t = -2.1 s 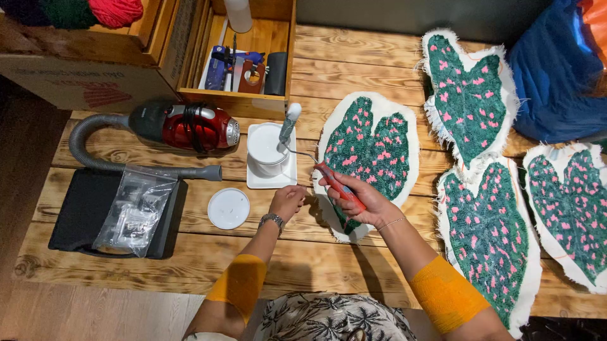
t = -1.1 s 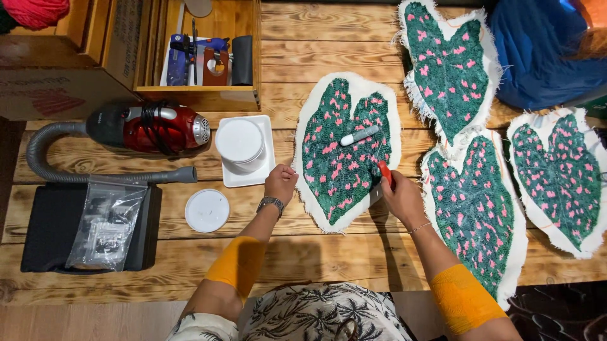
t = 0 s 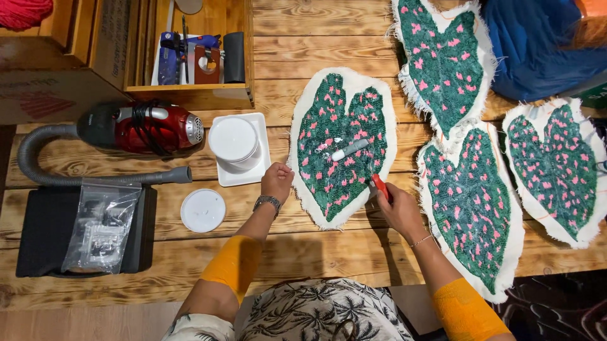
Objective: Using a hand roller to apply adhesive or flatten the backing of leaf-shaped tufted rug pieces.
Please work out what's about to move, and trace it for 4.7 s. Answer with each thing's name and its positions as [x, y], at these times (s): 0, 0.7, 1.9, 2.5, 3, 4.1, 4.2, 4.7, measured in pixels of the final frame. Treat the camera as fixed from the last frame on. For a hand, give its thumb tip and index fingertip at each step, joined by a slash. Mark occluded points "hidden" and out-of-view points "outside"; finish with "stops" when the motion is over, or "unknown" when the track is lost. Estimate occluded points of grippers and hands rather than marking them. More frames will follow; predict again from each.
small paint roller with red handle: [376, 177] [371, 194] [391, 190] [401, 189] [394, 172] [367, 141] [366, 137] [358, 142]
right hand: [379, 192]/[381, 189] [377, 209]/[381, 207] [397, 206]/[400, 207] [405, 205]/[408, 203] [397, 186]/[401, 188] [369, 152]/[374, 157] [366, 149]/[370, 153] [361, 153]/[365, 156]

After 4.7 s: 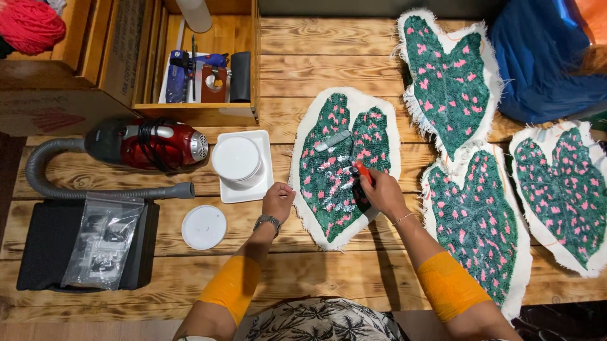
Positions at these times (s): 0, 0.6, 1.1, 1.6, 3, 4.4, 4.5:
small paint roller with red handle: [358, 165] [350, 177] [352, 175] [354, 174] [409, 170] [277, 174] [279, 171]
right hand: [361, 176]/[365, 179] [355, 189]/[362, 193] [356, 186]/[361, 189] [358, 187]/[362, 189] [409, 182]/[413, 185] [292, 189]/[287, 170] [293, 187]/[290, 167]

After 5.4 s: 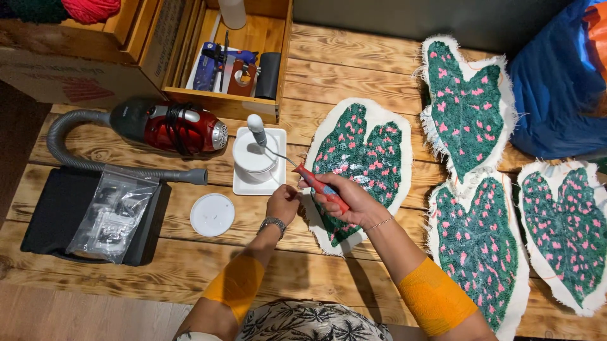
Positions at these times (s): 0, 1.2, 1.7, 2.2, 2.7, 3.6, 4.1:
small paint roller with red handle: [301, 170] [417, 188] [401, 182] [396, 179] [415, 179] [431, 163] [421, 160]
right hand: [320, 176]/[301, 186] [418, 202]/[423, 198] [403, 195]/[407, 192] [398, 193]/[401, 189] [417, 190]/[416, 192] [430, 173]/[436, 173] [421, 169]/[425, 170]

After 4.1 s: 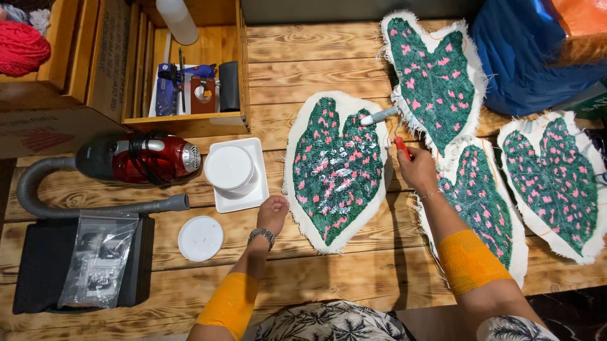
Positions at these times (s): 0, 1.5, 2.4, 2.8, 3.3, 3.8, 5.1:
small paint roller with red handle: [398, 141] [414, 169] [418, 170] [420, 187] [410, 185] [421, 188] [424, 182]
right hand: [400, 151]/[405, 151] [421, 181]/[427, 180] [426, 180]/[431, 181] [431, 198]/[433, 199] [420, 195]/[423, 193] [434, 199]/[435, 197] [438, 193]/[437, 187]

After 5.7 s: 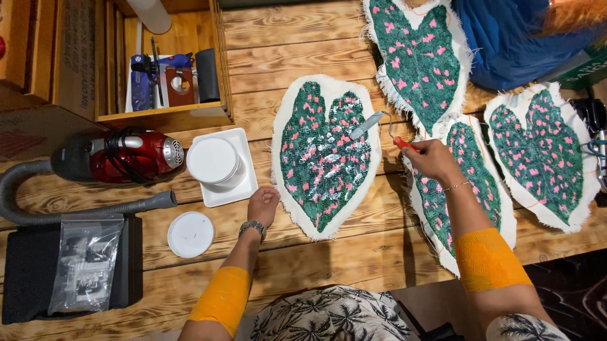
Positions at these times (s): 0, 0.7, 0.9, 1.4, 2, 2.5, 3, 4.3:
small paint roller with red handle: [397, 141] [337, 143] [327, 141] [319, 154] [309, 150] [301, 149] [301, 161] [307, 190]
right hand: [404, 150]/[408, 154] [345, 152]/[346, 150] [333, 150]/[336, 148] [322, 164]/[322, 166] [303, 164]/[304, 165] [295, 163]/[300, 163] [295, 175]/[300, 175] [307, 208]/[311, 206]

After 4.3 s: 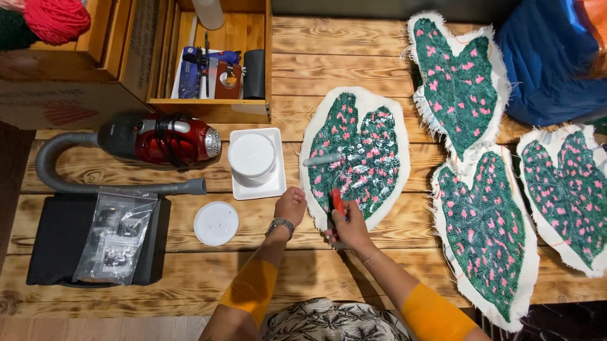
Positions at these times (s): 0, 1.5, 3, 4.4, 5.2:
small paint roller with red handle: [336, 192] [369, 196] [388, 156] [380, 167] [382, 178]
right hand: [334, 210]/[337, 209] [372, 211]/[370, 200] [400, 156]/[395, 154] [388, 168]/[382, 166] [390, 179]/[386, 175]

